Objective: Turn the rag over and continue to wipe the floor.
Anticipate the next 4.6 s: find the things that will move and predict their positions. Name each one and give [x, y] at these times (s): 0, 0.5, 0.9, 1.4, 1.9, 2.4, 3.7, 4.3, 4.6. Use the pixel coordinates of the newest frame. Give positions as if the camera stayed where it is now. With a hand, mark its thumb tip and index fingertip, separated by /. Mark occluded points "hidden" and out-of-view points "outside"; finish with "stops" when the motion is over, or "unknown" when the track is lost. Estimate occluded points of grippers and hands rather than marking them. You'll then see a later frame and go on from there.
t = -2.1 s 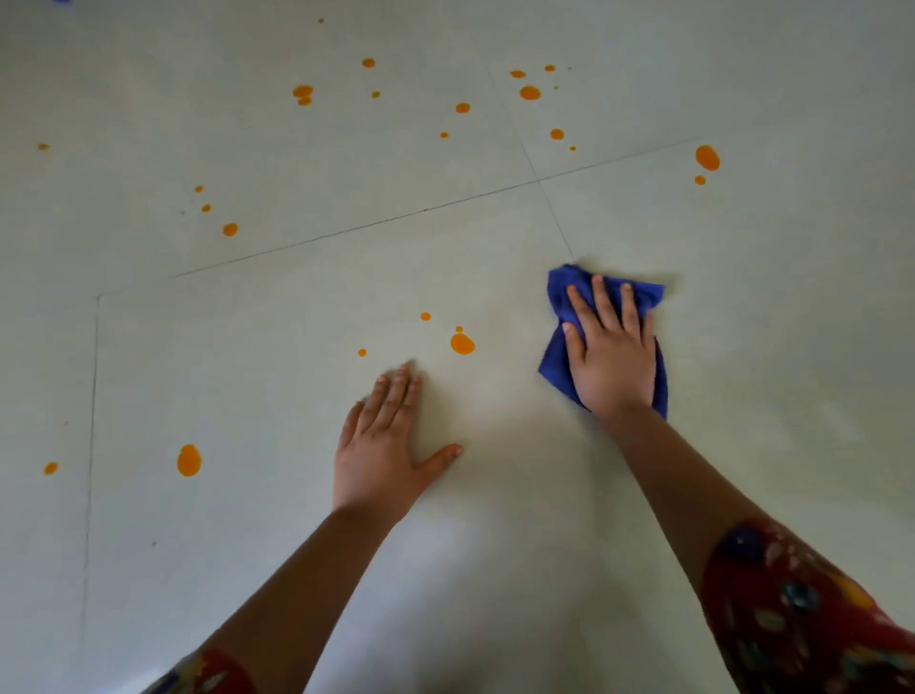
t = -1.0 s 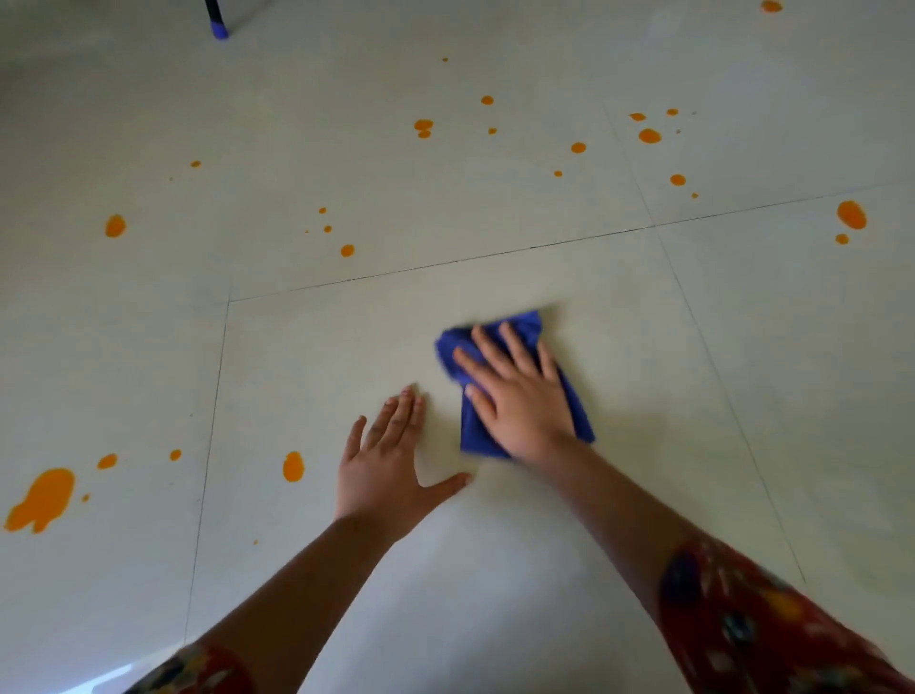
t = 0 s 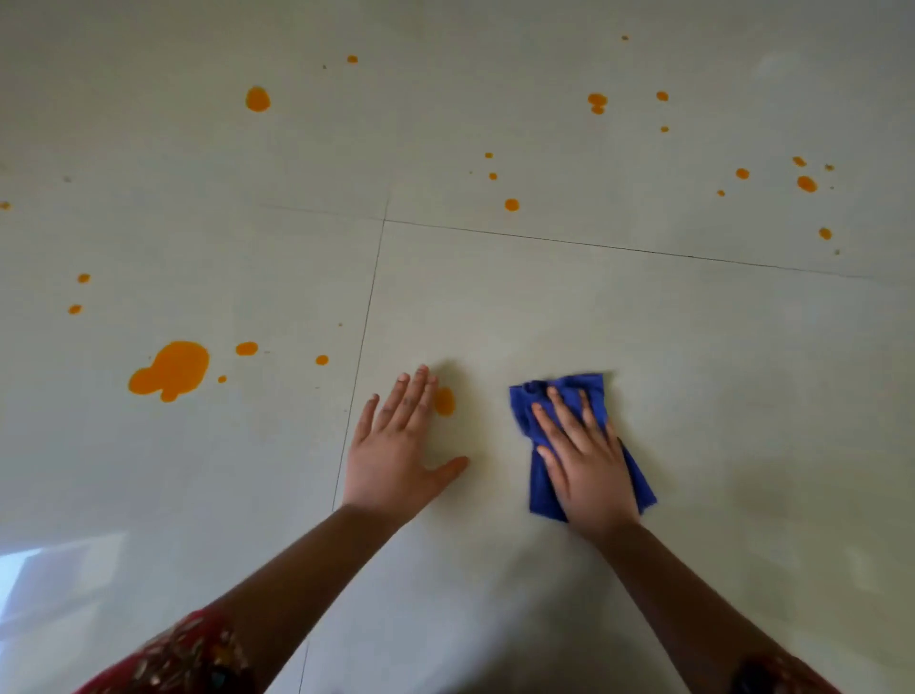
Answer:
blue cleaning rag: [575, 445] [553, 422] [513, 427] [486, 431] [447, 383] [406, 343] [270, 420] [173, 406] [245, 371]
left hand: [465, 452]/[430, 371] [370, 474]/[329, 411] [350, 479]/[310, 419] [344, 475]/[310, 420] [274, 474]/[261, 427] [192, 461]/[158, 423] [93, 414]/[57, 386] [8, 409]/outside outside
right hand: [541, 438]/[539, 403] [522, 426]/[512, 388] [485, 441]/[465, 403] [464, 453]/[433, 422] [422, 402]/[396, 373] [374, 356]/[358, 324] [246, 449]/[209, 425] [136, 438]/[106, 414] [207, 385]/[201, 343]

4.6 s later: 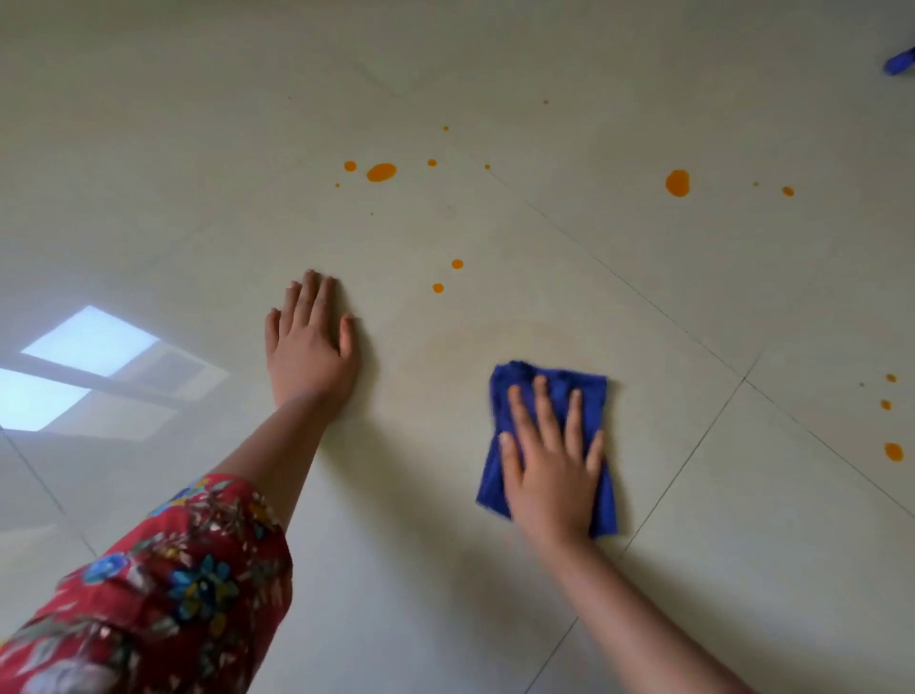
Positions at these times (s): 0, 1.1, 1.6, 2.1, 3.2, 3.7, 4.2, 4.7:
blue cleaning rag: [549, 445] [590, 394] [614, 338] [526, 354] [441, 462] [462, 465] [427, 337] [356, 218]
left hand: [343, 320]/[325, 279] [338, 325]/[320, 285] [341, 325]/[323, 286] [341, 325]/[324, 285] [319, 338]/[325, 293] [318, 338]/[324, 293] [292, 270]/[258, 230] [289, 270]/[263, 233]
right hand: [509, 432]/[523, 388] [555, 370]/[576, 341] [581, 313]/[604, 293] [488, 349]/[500, 311] [405, 475]/[395, 427] [422, 482]/[412, 431] [399, 348]/[382, 316] [324, 229]/[313, 205]

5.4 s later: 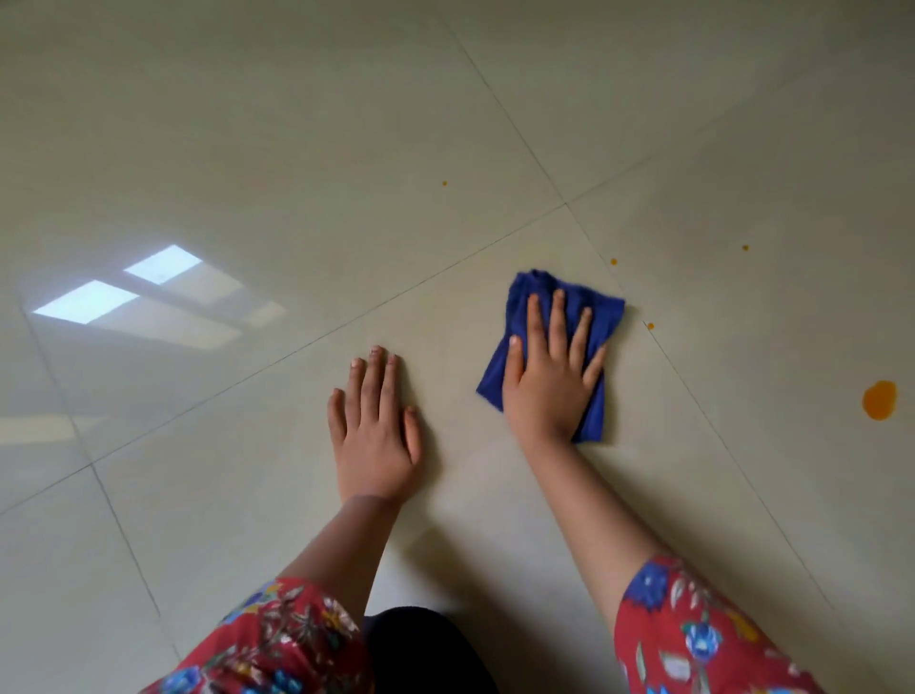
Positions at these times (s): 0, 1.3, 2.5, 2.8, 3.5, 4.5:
blue cleaning rag: [552, 353] [639, 278] [662, 362] [747, 350] [588, 320] [684, 376]
left hand: [404, 412]/[384, 360] [434, 337]/[402, 285] [467, 350]/[469, 301] stops
right hand: [520, 337]/[541, 298] [608, 261]/[629, 231] [636, 347]/[658, 316] [720, 324]/[748, 299] [597, 318]/[623, 287] [631, 373]/[656, 337]

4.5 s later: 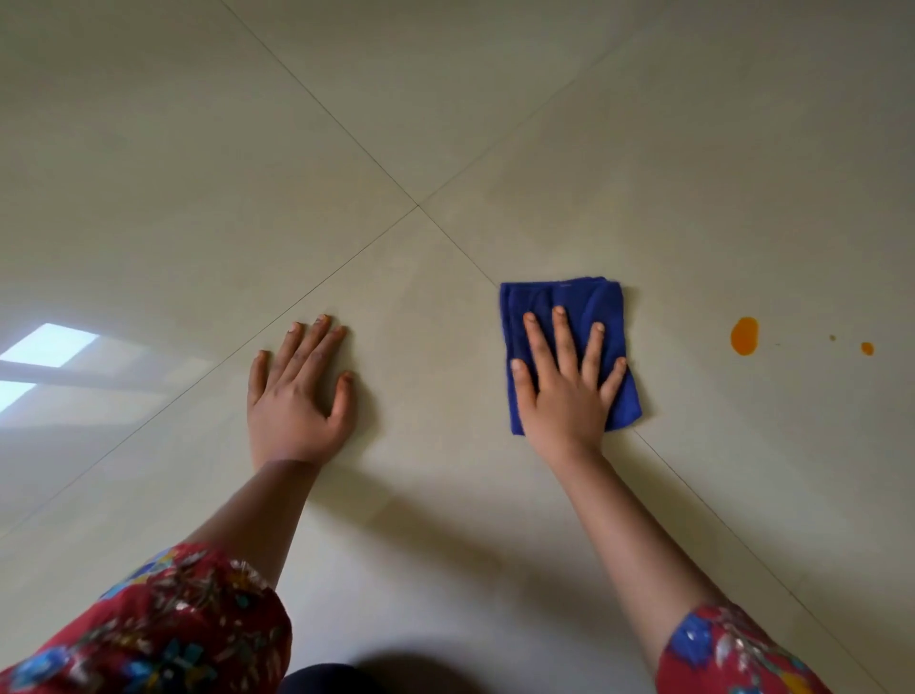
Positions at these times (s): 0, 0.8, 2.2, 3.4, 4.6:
blue cleaning rag: [566, 353] [533, 231] [580, 399] [417, 576] [644, 617]
left hand: [344, 376]/[337, 327] [344, 375]/[337, 325] [344, 375]/[337, 326] [307, 571]/[278, 516] [345, 567]/[318, 513]
right hand: [517, 362]/[535, 321] [506, 220]/[523, 182] [543, 391]/[552, 347] [384, 584]/[367, 530] [608, 643]/[576, 594]

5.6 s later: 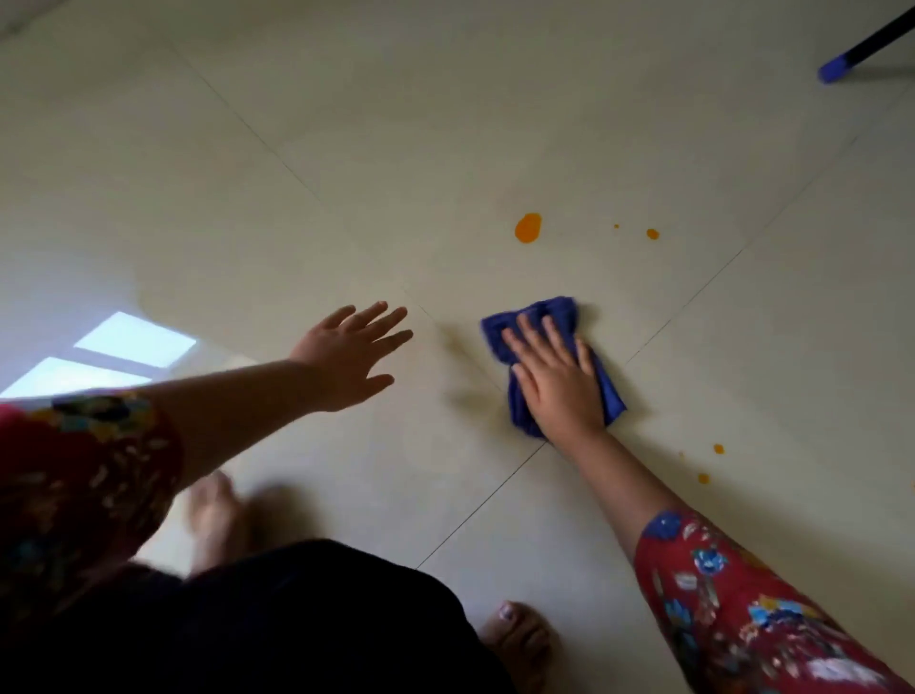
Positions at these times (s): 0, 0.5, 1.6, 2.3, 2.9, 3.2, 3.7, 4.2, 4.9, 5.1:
blue cleaning rag: [549, 368] [545, 373] [539, 303] [492, 284] [544, 221] [557, 280] [612, 292] [622, 287] [644, 205] [574, 246]
left hand: [399, 373]/[417, 321] [441, 312]/[457, 259] [442, 245]/[451, 210] stops
right hand: [519, 370]/[513, 337] [516, 380]/[511, 339] [510, 288]/[526, 259] [462, 272]/[474, 242] [514, 213]/[525, 183] [527, 262]/[554, 235] [581, 273]/[607, 248] [596, 281]/[600, 249] [612, 186]/[633, 160] [544, 249]/[539, 220]

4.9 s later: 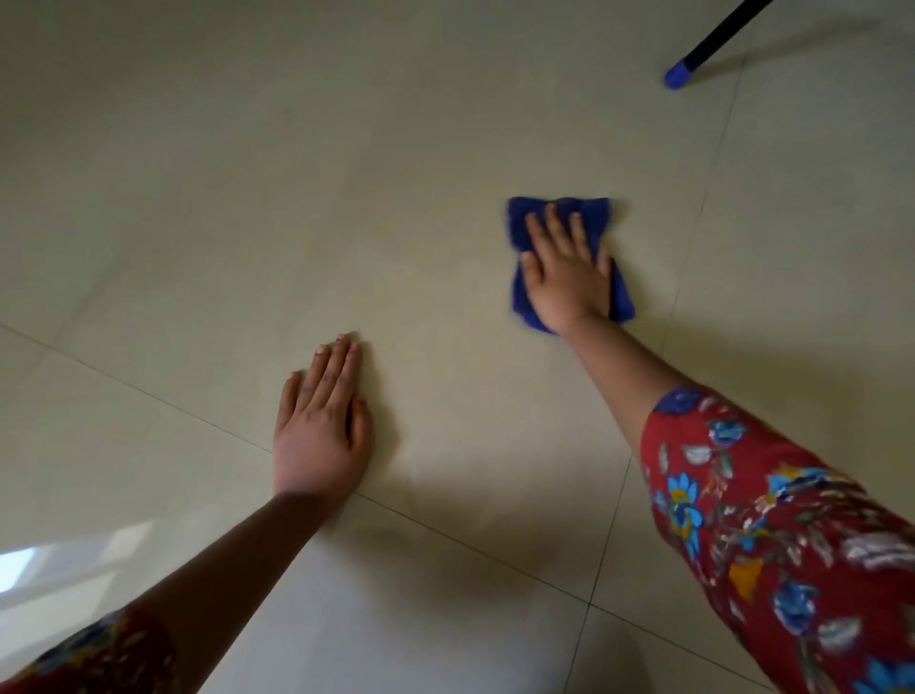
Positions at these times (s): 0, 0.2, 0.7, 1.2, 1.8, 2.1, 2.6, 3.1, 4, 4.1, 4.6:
blue cleaning rag: [566, 263] [515, 339] [427, 287] [505, 348] [532, 486] [625, 544] [672, 496] [761, 534] [850, 676] [816, 656] [879, 691]
left hand: [356, 401]/[352, 343] [357, 400]/[353, 344] [346, 391]/[327, 342] [342, 390]/[338, 346] [458, 444]/[466, 385] [533, 475]/[539, 412] [574, 531]/[617, 424] [614, 607]/[660, 462] [668, 633]/[725, 509] [669, 634]/[736, 509] [695, 657]/[755, 530]
right hand: [526, 252]/[534, 216] [483, 355]/[462, 318] [389, 292]/[380, 256] [460, 349]/[462, 308] [496, 486]/[488, 437] [590, 552]/[584, 488] [648, 498]/[630, 448] [719, 518]/[726, 469] [802, 659]/[794, 595] [767, 639]/[766, 577] [829, 669]/[828, 605]

